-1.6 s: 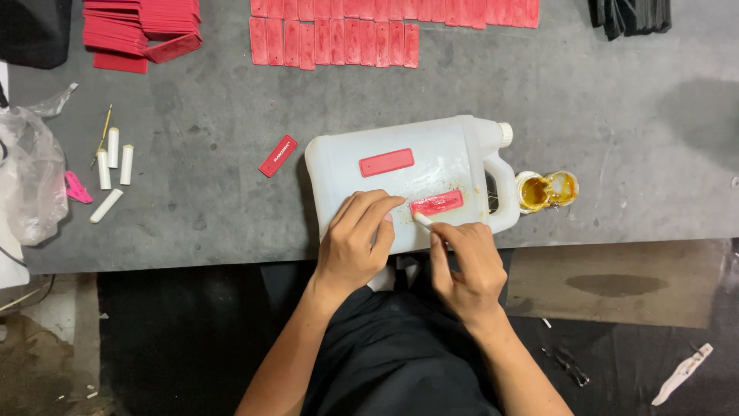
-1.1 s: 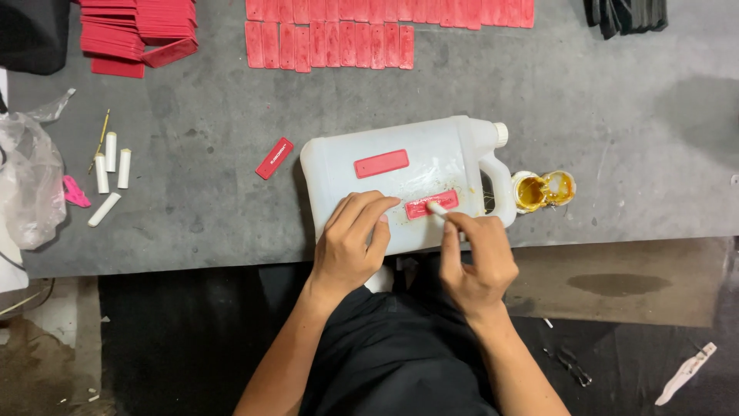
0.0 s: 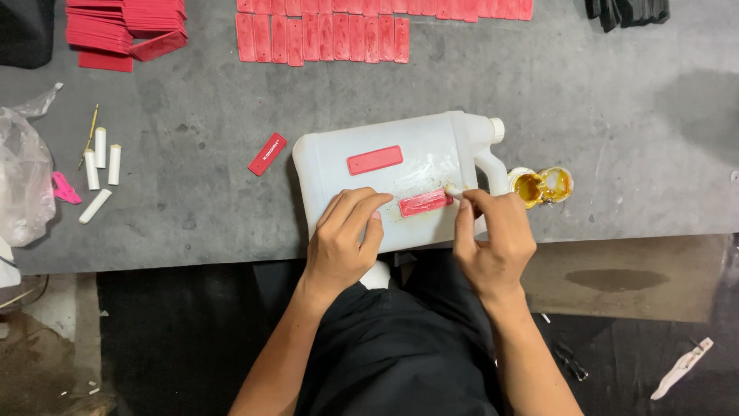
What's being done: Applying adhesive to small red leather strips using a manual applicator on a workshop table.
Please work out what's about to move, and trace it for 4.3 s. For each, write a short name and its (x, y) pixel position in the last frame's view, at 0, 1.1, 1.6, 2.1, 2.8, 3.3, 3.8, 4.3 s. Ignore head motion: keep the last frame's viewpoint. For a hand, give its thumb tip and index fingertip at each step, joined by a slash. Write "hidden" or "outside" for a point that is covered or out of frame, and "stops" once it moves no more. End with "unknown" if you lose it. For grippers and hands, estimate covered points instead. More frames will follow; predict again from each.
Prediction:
white glue applicator stick: (456, 193) (460, 202) (458, 199) (457, 209) (422, 219) (407, 225) (452, 208) (443, 204)
right hand: (465, 199)/(460, 196) (474, 201)/(468, 201) (469, 207)/(461, 207) (470, 214)/(463, 213) (429, 229)/(425, 228) (418, 234)/(414, 231) (458, 219)/(454, 217) (450, 215)/(445, 211)

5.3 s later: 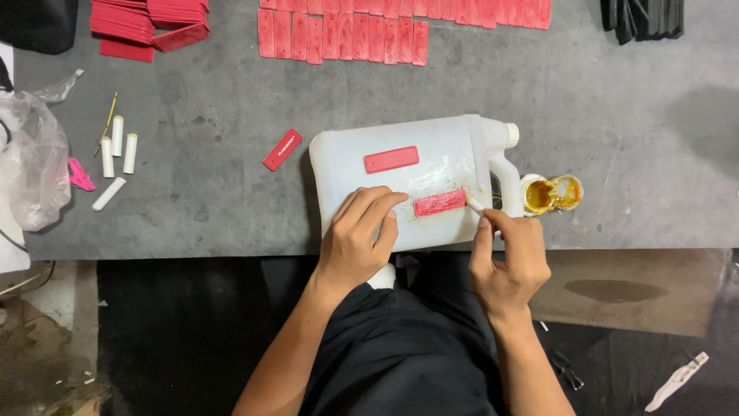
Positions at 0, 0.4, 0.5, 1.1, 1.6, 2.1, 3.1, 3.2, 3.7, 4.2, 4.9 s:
white glue applicator stick: (476, 206) (484, 204) (496, 208) (487, 224) (512, 220) (551, 111) (454, 26) (454, 24) (452, 19) (450, 14) (455, 30)
red leather strip: (440, 202) (440, 202) (440, 202) (446, 204) (458, 210) (465, 77) (436, 62) (438, 58) (439, 46) stops
left hand: (387, 207)/(407, 196) (392, 208)/(410, 198) (398, 210)/(413, 198) (422, 221)/(422, 204) (434, 223)/(438, 207) (452, 95)/(448, 74) (424, 81)/(421, 79) (431, 83)/(426, 84) (431, 94)/(437, 93) stops
right hand: (485, 216)/(480, 212) (499, 212)/(494, 210) (512, 214)/(507, 211) (501, 230)/(497, 227) (532, 228)/(529, 222) (574, 119)/(570, 111) (470, 27)/(463, 29) (470, 26)/(462, 28) (468, 20)/(461, 22) (464, 15)/(456, 16) (474, 31)/(464, 32)

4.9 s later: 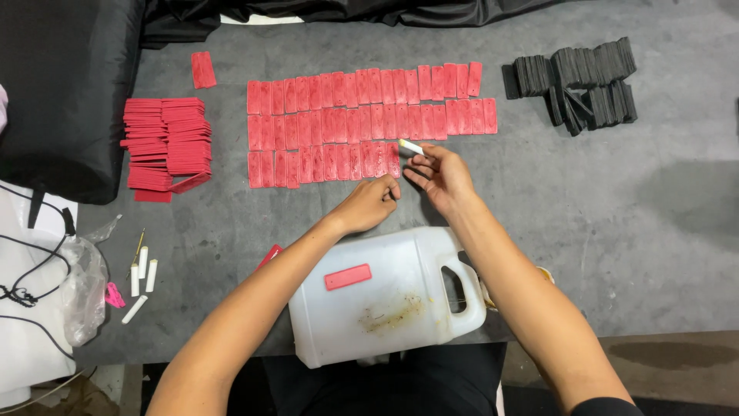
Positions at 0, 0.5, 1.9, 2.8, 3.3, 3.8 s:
white glue applicator stick: (411, 147) (475, 210) (517, 305) (558, 312) (688, 389) (411, 332)
red leather strip: (348, 276) (352, 274) (401, 308) (400, 311) stops
left hand: (389, 203)/(396, 198) (354, 275)/(360, 264) (389, 335)/(389, 326) (382, 333)/(382, 328) (373, 335)/(377, 330) (373, 337)/(372, 332)
right hand: (426, 147)/(421, 145) (497, 218)/(490, 209) (519, 305)/(525, 302) (574, 305)/(558, 323) (731, 415)/(688, 396) (425, 340)/(422, 338)

